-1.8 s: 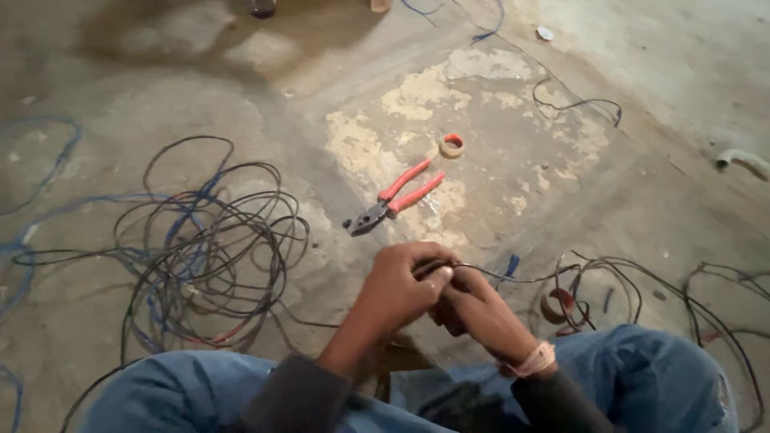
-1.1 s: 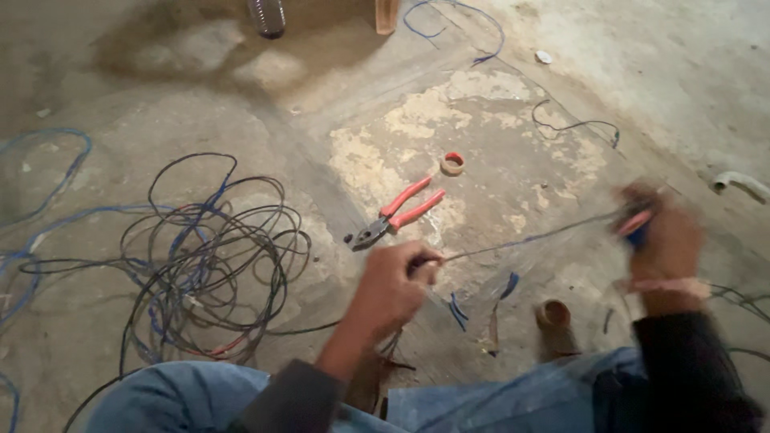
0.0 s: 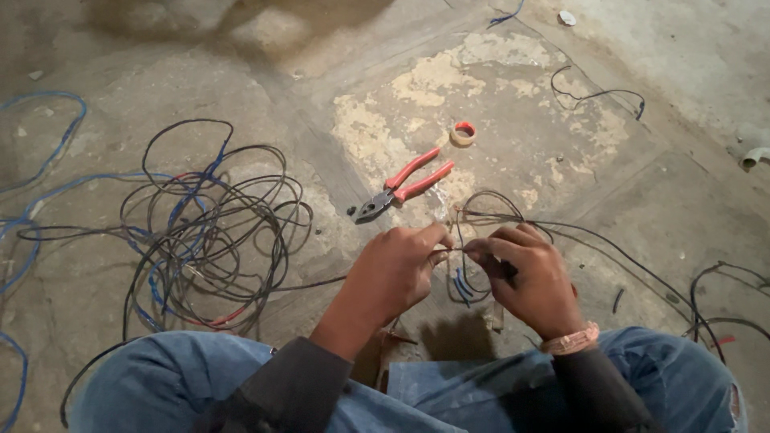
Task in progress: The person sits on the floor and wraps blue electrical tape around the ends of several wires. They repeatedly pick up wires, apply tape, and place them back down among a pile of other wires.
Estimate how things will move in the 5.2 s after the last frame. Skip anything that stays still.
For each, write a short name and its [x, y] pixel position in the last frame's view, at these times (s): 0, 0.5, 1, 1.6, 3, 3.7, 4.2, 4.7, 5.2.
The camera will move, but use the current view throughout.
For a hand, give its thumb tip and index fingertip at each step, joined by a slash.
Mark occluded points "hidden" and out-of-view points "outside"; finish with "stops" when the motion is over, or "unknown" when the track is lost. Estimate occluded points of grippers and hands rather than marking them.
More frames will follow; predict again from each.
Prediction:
blue electrical tape roll: [507, 269] [518, 262] [527, 270] [523, 277] [454, 274] [452, 264] [457, 265] [471, 246] [465, 263]
long black wire: [456, 249] [464, 245] [466, 245] [462, 260] [441, 245] [435, 240] [451, 237] [456, 244] [449, 239]
left hand: [429, 259]/[445, 244] [455, 253]/[439, 250] [455, 255]/[448, 242] [451, 268]/[444, 262] [450, 263]/[447, 242] [441, 262]/[449, 208] [446, 273]/[449, 228] [454, 252]/[453, 244] [448, 239]/[444, 240]
right hand: [476, 257]/[471, 248] [483, 250]/[480, 238] [489, 257]/[484, 243] [490, 262]/[476, 253] [449, 282]/[449, 283] [451, 289]/[456, 272] [450, 289]/[455, 271] [479, 266]/[464, 264] [485, 269]/[470, 278]

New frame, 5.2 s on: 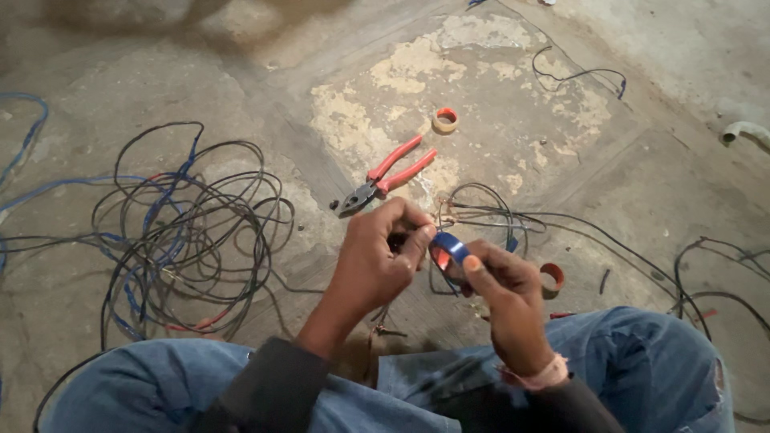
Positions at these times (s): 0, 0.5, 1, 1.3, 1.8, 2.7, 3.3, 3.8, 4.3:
blue electrical tape roll: [450, 253] [468, 236] [449, 234] [445, 243] [496, 218] [485, 257] [471, 258] [502, 236] [478, 267]
long black wire: [433, 230] [438, 242] [441, 244] [440, 232] [460, 252] [453, 238] [445, 249] [460, 255] [446, 250]
left hand: [432, 230]/[428, 231] [429, 245]/[427, 239] [424, 257]/[433, 234] [426, 249]/[428, 236] [454, 258]/[449, 252] [449, 239]/[443, 237] [460, 255]/[451, 245] [431, 263]/[440, 261] [459, 262]/[456, 236]
right hand: [470, 258]/[455, 268] [493, 275]/[481, 231] [458, 261]/[481, 234] [442, 259]/[450, 248] [520, 269]/[499, 229] [493, 267]/[482, 256] [490, 268]/[532, 248] [500, 283]/[513, 230] [496, 260]/[540, 248]

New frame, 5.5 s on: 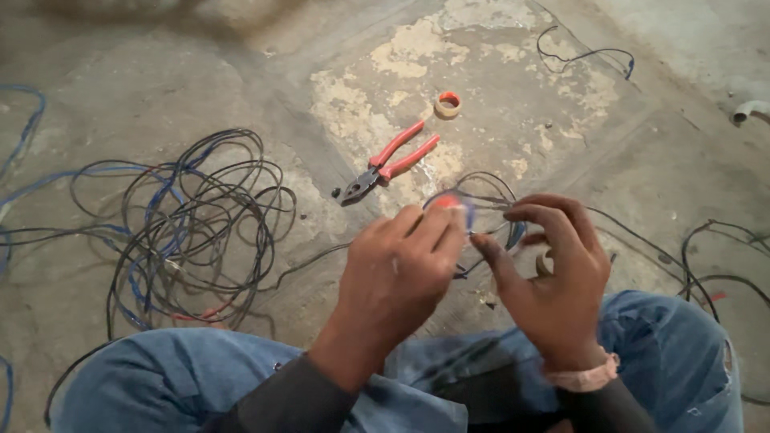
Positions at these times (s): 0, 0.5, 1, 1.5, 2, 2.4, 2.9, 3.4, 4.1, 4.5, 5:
blue electrical tape roll: [450, 213] [454, 247] [477, 219] [468, 251] [464, 216] [477, 260] [465, 227] [476, 290] [451, 223] [451, 268] [449, 238]
long black wire: [475, 235] [469, 235] [467, 251] [468, 228] [474, 251] [459, 232] [457, 252] [475, 246] [484, 248] [471, 256] [480, 244]
left hand: [442, 247]/[455, 216] [437, 239]/[435, 235] [436, 262]/[442, 256] [453, 236]/[440, 237] [451, 279]/[473, 252] [440, 239]/[451, 234] [459, 262]/[451, 245] [462, 258]/[460, 249] [488, 236]/[458, 235] [457, 241]/[433, 225] [470, 255]/[481, 263]
right hand: [489, 243]/[513, 224] [466, 253]/[458, 251] [472, 270]/[479, 217] [475, 253]/[490, 237] [476, 272]/[483, 224] [496, 251]/[516, 241] [473, 284]/[471, 234] [496, 255]/[483, 236] [481, 248]/[475, 247] [473, 255]/[491, 243] [489, 251]/[474, 233]

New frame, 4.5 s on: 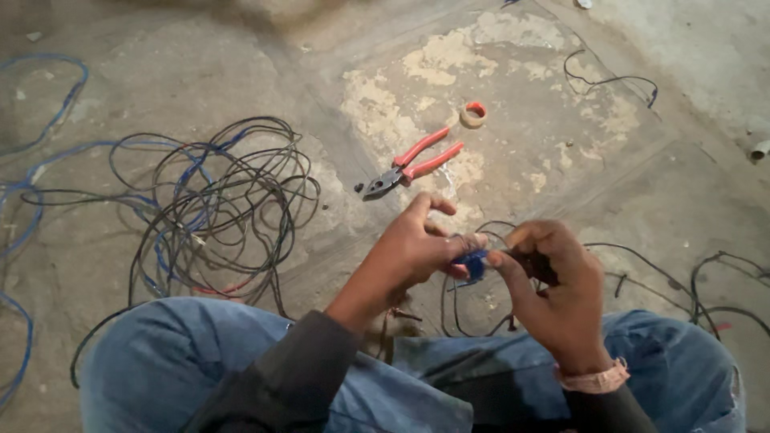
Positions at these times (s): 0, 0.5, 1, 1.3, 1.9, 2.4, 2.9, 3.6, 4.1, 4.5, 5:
blue electrical tape roll: [470, 265] [477, 232] [453, 213] [458, 270] [493, 254] [479, 293] [482, 214] [468, 285] [475, 275] [488, 250] [486, 244]
long black wire: [493, 253] [502, 243] [484, 251] [478, 260] [511, 246] [497, 259] [496, 255] [490, 254] [491, 253] [511, 234] [506, 221]
left hand: [479, 238]/[455, 222] [499, 247]/[503, 261] [489, 208]/[464, 241] [471, 230]/[451, 212] [501, 294]/[495, 237] [474, 248]/[462, 230] [502, 231]/[483, 240] [484, 237]/[473, 254] [475, 232]/[450, 230] [461, 223]/[465, 242] [479, 220]/[460, 233]
right hand: [496, 252]/[514, 242] [511, 250]/[497, 232] [486, 253]/[493, 249] [475, 274]/[482, 265] [515, 264]/[512, 244] [506, 264]/[496, 251] [504, 263]/[494, 255] [496, 261]/[495, 250] [499, 262]/[497, 254] [517, 244]/[515, 227] [493, 247]/[481, 250]

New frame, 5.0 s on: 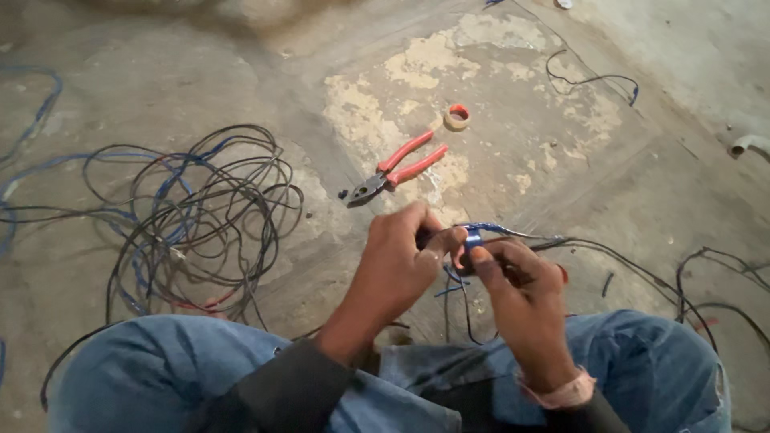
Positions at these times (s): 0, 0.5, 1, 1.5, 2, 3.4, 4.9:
blue electrical tape roll: [468, 249] [473, 273] [477, 271] [519, 246] [477, 259] [473, 264] [455, 306]
long black wire: [486, 226] [446, 238] [491, 241] [466, 254] [487, 231] [462, 269] [472, 263]
left hand: [459, 226]/[441, 239] [416, 235]/[419, 232] [461, 238]/[460, 232] [441, 253]/[443, 249] [472, 231]/[463, 226] [450, 272]/[454, 259] [452, 223]/[411, 263]
right hand: [475, 252]/[464, 255] [505, 261]/[474, 261] [496, 268]/[528, 244] [508, 284]/[516, 246] [497, 264]/[533, 252] [466, 291]/[479, 243] [461, 268]/[445, 269]

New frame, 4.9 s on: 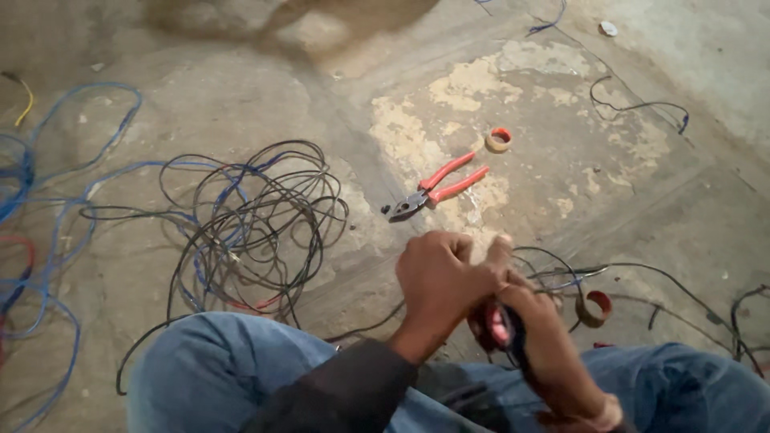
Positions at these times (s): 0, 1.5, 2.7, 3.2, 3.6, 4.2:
blue electrical tape roll: [497, 325] [539, 280] [518, 286] [682, 260] [680, 272] [603, 274]
long black wire: [517, 283] [422, 189] [484, 295] [512, 199] [494, 195] [437, 215]
left hand: [499, 243]/[457, 280] [320, 170]/[312, 168] [473, 299]/[466, 293] [397, 207]/[392, 211] [349, 186]/[352, 175] [384, 204]/[397, 191]
right hand: [504, 288]/[487, 287] [551, 241]/[520, 246] [494, 282]/[505, 284] [638, 235]/[638, 240] [641, 249]/[646, 248] [565, 268]/[565, 264]

